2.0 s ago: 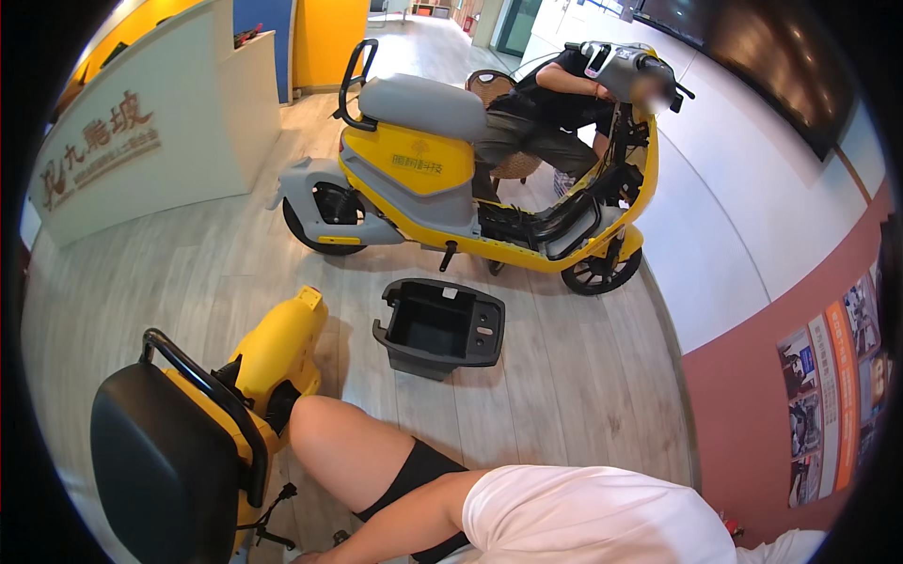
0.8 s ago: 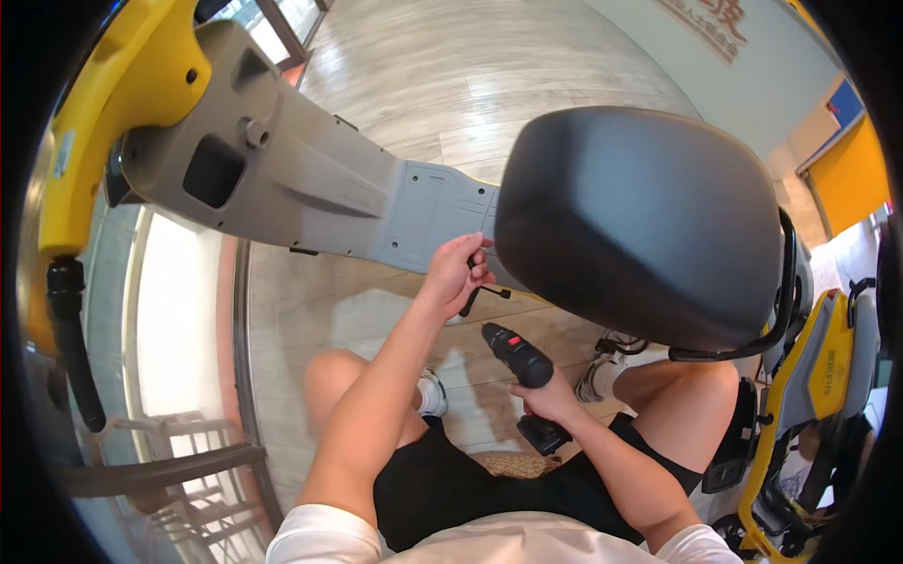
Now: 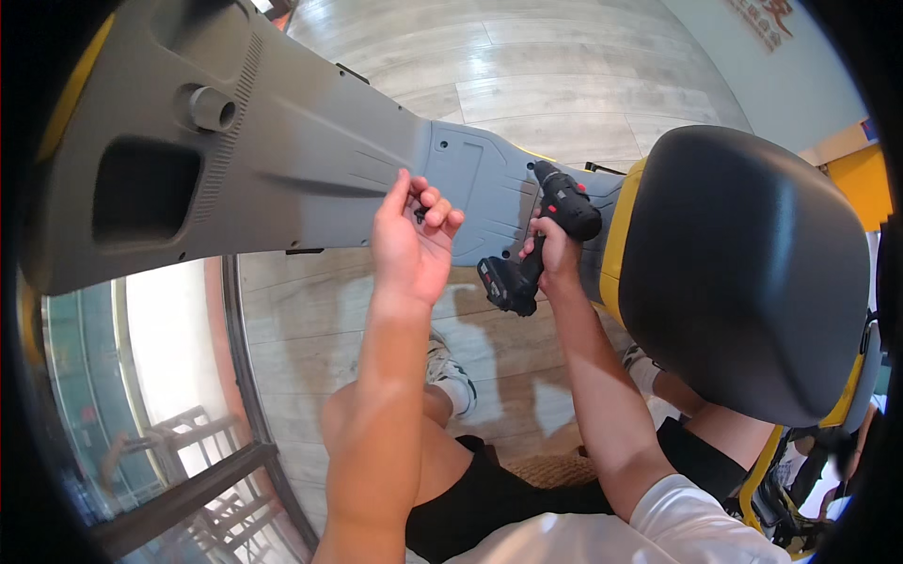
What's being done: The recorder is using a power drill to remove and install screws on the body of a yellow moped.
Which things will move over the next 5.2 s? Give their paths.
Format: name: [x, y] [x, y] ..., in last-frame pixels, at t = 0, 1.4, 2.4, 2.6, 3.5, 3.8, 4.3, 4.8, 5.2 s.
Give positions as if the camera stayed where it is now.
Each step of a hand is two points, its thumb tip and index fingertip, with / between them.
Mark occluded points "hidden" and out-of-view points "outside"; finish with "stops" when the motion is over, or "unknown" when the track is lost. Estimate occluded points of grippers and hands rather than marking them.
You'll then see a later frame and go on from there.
black cordless power drill: [553, 226] [549, 213] [535, 162] [541, 167] [557, 161] [548, 177] stops
handful of small black screws: [419, 211] [404, 174] [397, 178] [395, 179] [410, 171] [393, 183] stops
left hand: [404, 173]/[420, 185] [389, 145]/[402, 152] [384, 146]/[396, 153] [382, 146]/[393, 154] [397, 138]/[409, 146] [379, 150]/[390, 157] stops
right hand: [533, 220]/[533, 213] [532, 190]/[538, 196] [516, 168]/[530, 168] [515, 160]/[528, 161] [544, 140]/[547, 144] [525, 167]/[530, 166] [531, 173]/[537, 171] [527, 163]/[532, 163] [525, 162]/[530, 162]

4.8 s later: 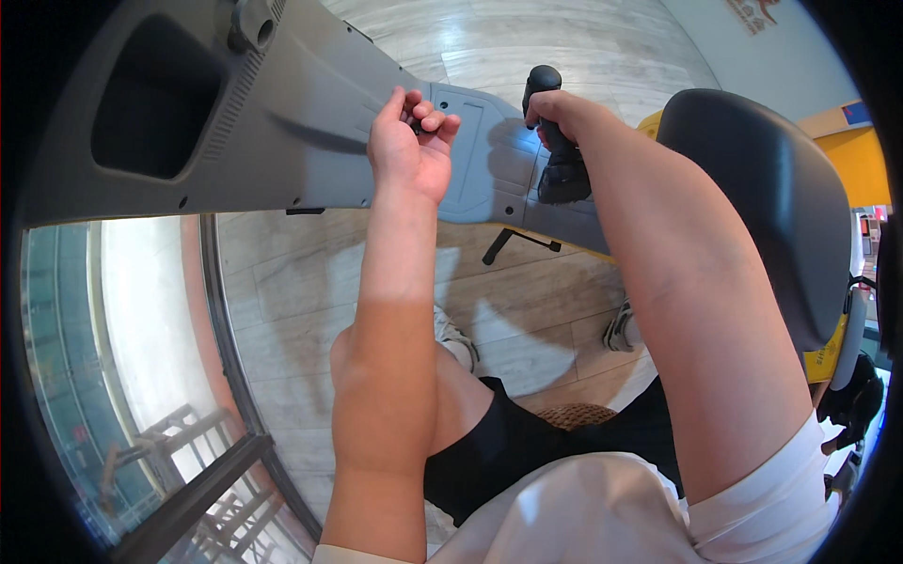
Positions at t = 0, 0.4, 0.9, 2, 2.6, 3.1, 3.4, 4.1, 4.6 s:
black cordless power drill: [555, 134] [554, 133] [553, 133] [545, 183] [548, 185] [543, 186] [550, 182] [551, 180] [526, 164]
handful of small black screws: [418, 127] [414, 126] [415, 124] [427, 136] [443, 136] [456, 128] [459, 124] hidden hidden
left hand: [400, 92]/[413, 98] [398, 93]/[411, 99] [399, 92]/[413, 99] [411, 99]/[425, 108] [429, 99]/[442, 111] [445, 95]/[459, 107] [446, 90]/[459, 102] unknown
right hand: [528, 121]/[532, 121] [527, 119]/[532, 120] [527, 123]/[530, 122] [528, 172]/[526, 168] [532, 182]/[528, 174] [527, 187]/[529, 179] [534, 183]/[533, 176] [537, 180]/[534, 174] [508, 147]/[513, 150]

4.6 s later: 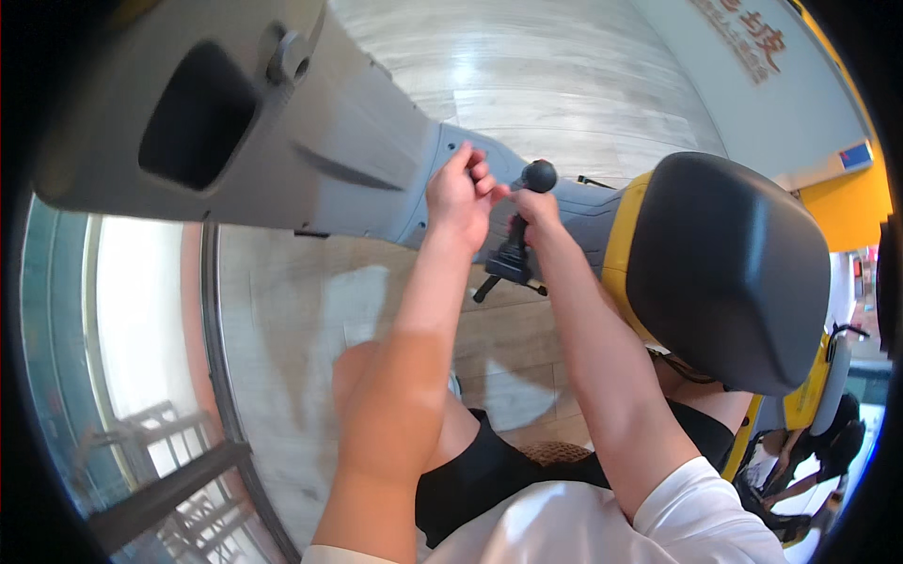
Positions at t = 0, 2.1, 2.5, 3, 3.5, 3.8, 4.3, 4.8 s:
black cordless power drill: [525, 211] [527, 349] [517, 374] [513, 365] [525, 386] [525, 379] [631, 464] hidden
handful of small black screws: hidden hidden hidden hidden [445, 189] [476, 237] hidden hidden
left hand: [466, 145]/[477, 158] [457, 201]/[460, 218] [508, 201]/[492, 208] [497, 189]/[483, 197] [432, 165]/[452, 168] [455, 212]/[471, 225] [661, 392]/[648, 394] [739, 462]/[750, 444]
right hand: [510, 194]/[514, 197] [523, 367]/[531, 346] [522, 393]/[522, 374] [512, 380]/[513, 363] [509, 389]/[513, 368] [519, 387]/[524, 375] [642, 372]/[625, 390] [734, 416]/[731, 417]

